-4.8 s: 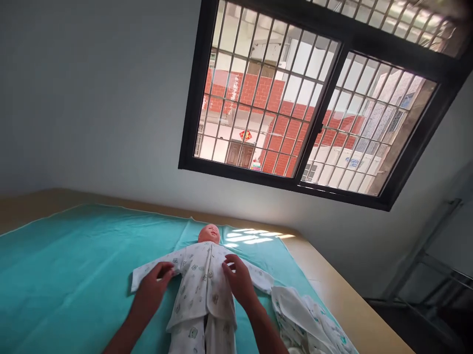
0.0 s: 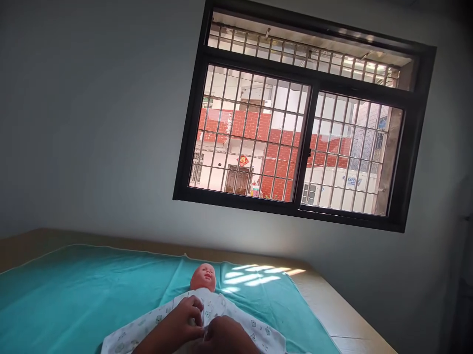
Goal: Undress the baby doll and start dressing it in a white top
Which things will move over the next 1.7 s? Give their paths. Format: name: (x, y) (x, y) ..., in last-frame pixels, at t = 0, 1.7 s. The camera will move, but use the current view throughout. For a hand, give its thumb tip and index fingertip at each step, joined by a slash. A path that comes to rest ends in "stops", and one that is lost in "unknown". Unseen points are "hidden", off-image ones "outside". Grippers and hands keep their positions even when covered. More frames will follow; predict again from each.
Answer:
left hand: (203, 334)/(202, 332) (203, 343)/(210, 339)
right hand: (200, 351)/(204, 349) (204, 326)/(201, 333)

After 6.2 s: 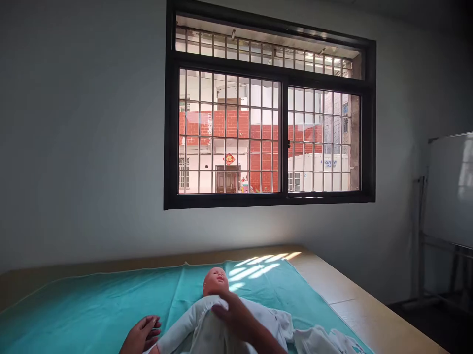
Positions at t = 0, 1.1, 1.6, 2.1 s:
baby doll: (211, 317) (215, 310) (203, 314) (190, 318)
patterned white baby shirt: (233, 332) (258, 323) (260, 325) (257, 331)
left hand: (159, 316)/(159, 321) (242, 321)/(247, 304) unknown
right hand: (228, 305)/(223, 293) (285, 307)/(286, 319) (294, 307)/(293, 317) (291, 308)/(291, 319)

